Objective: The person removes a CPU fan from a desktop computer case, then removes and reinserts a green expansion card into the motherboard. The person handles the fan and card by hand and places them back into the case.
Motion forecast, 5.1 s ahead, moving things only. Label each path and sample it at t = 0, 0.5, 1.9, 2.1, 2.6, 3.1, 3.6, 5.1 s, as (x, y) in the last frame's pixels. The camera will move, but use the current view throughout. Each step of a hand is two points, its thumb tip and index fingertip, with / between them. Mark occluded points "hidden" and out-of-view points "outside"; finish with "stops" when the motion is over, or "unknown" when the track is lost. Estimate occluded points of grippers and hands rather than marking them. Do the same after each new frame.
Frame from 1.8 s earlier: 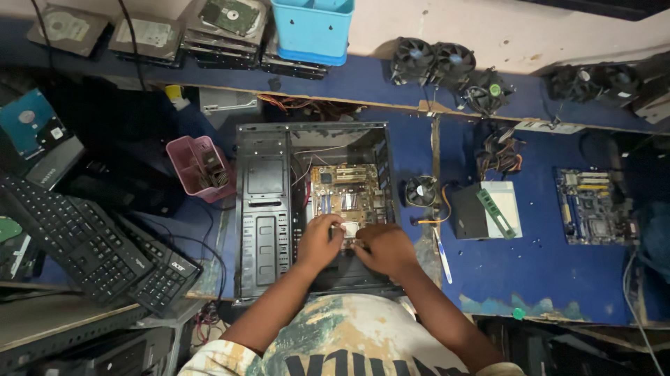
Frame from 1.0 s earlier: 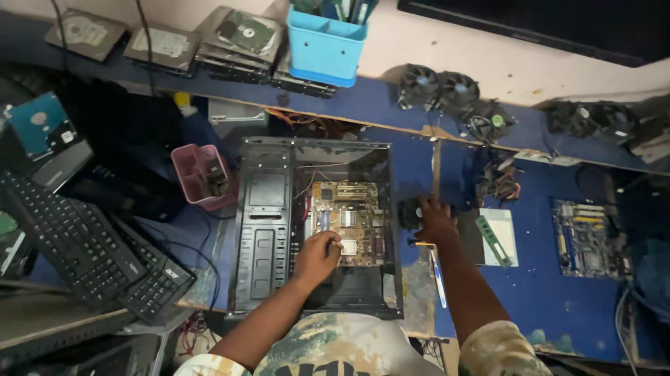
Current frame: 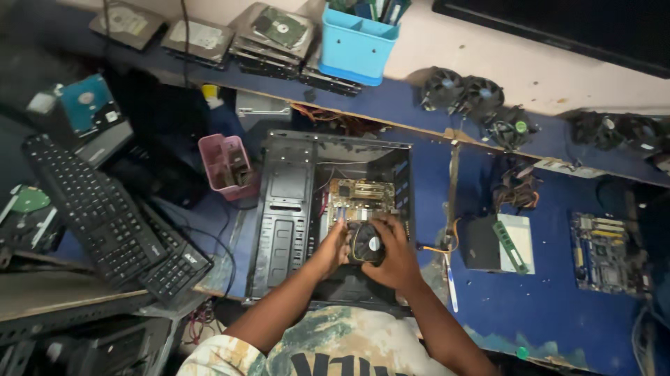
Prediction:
black CPU cooler fan: (367, 243) (358, 241) (350, 233) stops
left hand: (339, 219)/(363, 225) (344, 222)/(359, 222) (328, 217)/(351, 216) stops
right hand: (365, 263)/(372, 220) (352, 265)/(374, 218) (368, 251)/(369, 233) (371, 251)/(370, 230) (368, 251)/(368, 230) (363, 255)/(366, 228) (378, 248)/(375, 242) (370, 249)/(365, 228)

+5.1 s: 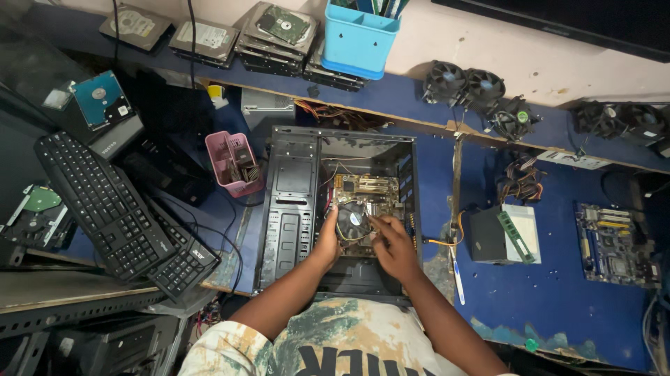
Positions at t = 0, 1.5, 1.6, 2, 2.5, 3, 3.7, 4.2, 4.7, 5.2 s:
black CPU cooler fan: (353, 222) (353, 223) (353, 223) (351, 222) (351, 223) (349, 223) (364, 236) (362, 237) (346, 222) (336, 230)
left hand: (333, 209)/(353, 209) (333, 209)/(350, 208) (333, 210)/(350, 208) (332, 209)/(350, 208) (333, 210)/(351, 210) (330, 209)/(345, 209) (350, 221)/(356, 211) (352, 224)/(358, 214) (326, 211)/(343, 209) (314, 219)/(334, 217)
right hand: (375, 238)/(370, 218) (376, 241)/(371, 225) (375, 241)/(370, 223) (370, 242)/(368, 219) (365, 245)/(367, 217) (381, 239)/(385, 242) (354, 258)/(375, 212) (350, 263)/(377, 210) (354, 247)/(368, 219) (344, 253)/(352, 222)

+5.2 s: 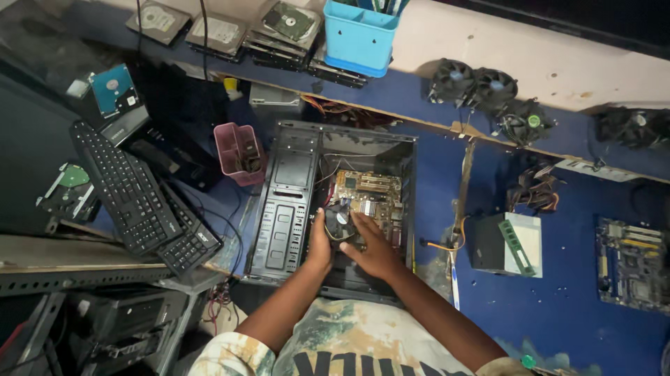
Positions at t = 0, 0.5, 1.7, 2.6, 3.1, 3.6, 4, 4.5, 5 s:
right hand: (345, 246)/(355, 216) (361, 229)/(363, 225) (349, 244)/(353, 215) (342, 249)/(364, 213) (339, 248)/(365, 218) (340, 249)/(359, 215) (344, 247)/(361, 220) (357, 239)/(359, 219) (352, 241)/(358, 216)

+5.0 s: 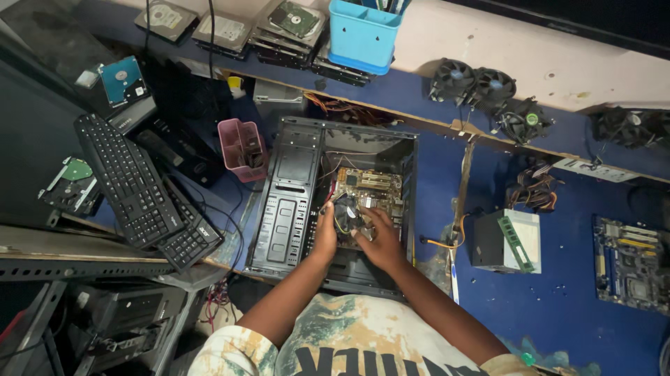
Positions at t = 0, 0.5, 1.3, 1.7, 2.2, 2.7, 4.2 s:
black CPU cooler fan: (349, 215) (356, 218) (360, 218) (363, 220) (366, 220) (384, 219) (440, 208)
left hand: (327, 205)/(339, 200) (348, 212)/(342, 195) (350, 213)/(348, 197) (353, 217)/(350, 200) (355, 217)/(353, 199) (351, 221)/(353, 201) (345, 231)/(345, 224)
right hand: (355, 234)/(362, 209) (363, 228)/(367, 208) (353, 237)/(363, 206) (358, 237)/(365, 209) (357, 241)/(373, 202) (371, 235)/(395, 198) (368, 244)/(368, 233)

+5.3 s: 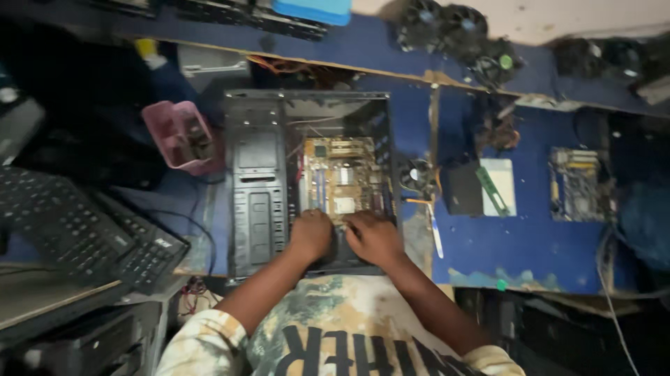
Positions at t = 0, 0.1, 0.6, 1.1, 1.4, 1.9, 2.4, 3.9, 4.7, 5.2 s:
green RAM stick: (493, 190) (493, 190) (489, 181) (492, 173) (375, 201) (316, 191) stops
left hand: (322, 231)/(319, 223) (322, 241)/(315, 229) (322, 239)/(319, 229) (334, 213)/(335, 201) (320, 191)/(319, 172) (324, 210)/(315, 200) (315, 206)/(304, 191) (316, 200)/(310, 188) (320, 197)/(314, 189) (320, 196)/(314, 190)
right hand: (348, 229)/(346, 219) (353, 225)/(351, 217) (489, 191)/(506, 181) (497, 183)/(504, 182) (400, 204)/(391, 197) (342, 185)/(347, 175) (332, 223)/(336, 223) (329, 240)/(336, 236) (335, 248)/(340, 244) (335, 247)/(339, 243)

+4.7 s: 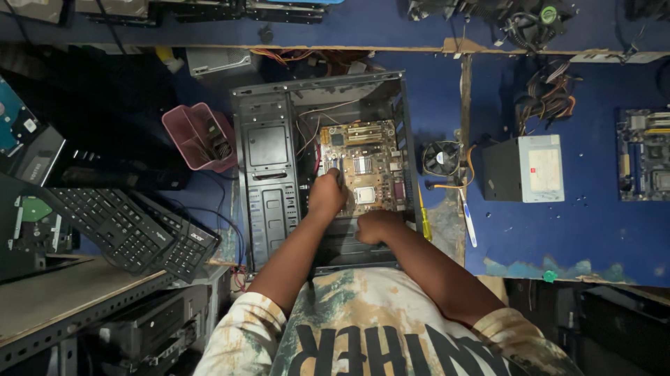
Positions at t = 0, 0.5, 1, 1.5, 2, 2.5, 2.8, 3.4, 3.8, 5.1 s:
green RAM stick: (341, 183) (342, 182) (345, 187) (344, 183) (345, 184) (347, 184) (340, 178) (365, 178) (358, 185) (343, 182)
left hand: (344, 186)/(338, 177) (345, 185)/(339, 178) (342, 183)/(340, 181) (338, 182)/(339, 163) (341, 178)/(338, 174) (341, 187)/(340, 165) (341, 183)/(332, 153) (353, 199)/(326, 169) (349, 192)/(348, 187) (341, 181)/(335, 164)
right hand: (360, 237)/(367, 233) (360, 236)/(366, 231) (353, 208)/(352, 195) (352, 210)/(350, 207) (352, 217)/(353, 213) (351, 213)/(355, 211) (355, 203)/(360, 207) (376, 176)/(378, 173) (364, 176)/(363, 174) (349, 217)/(359, 214)

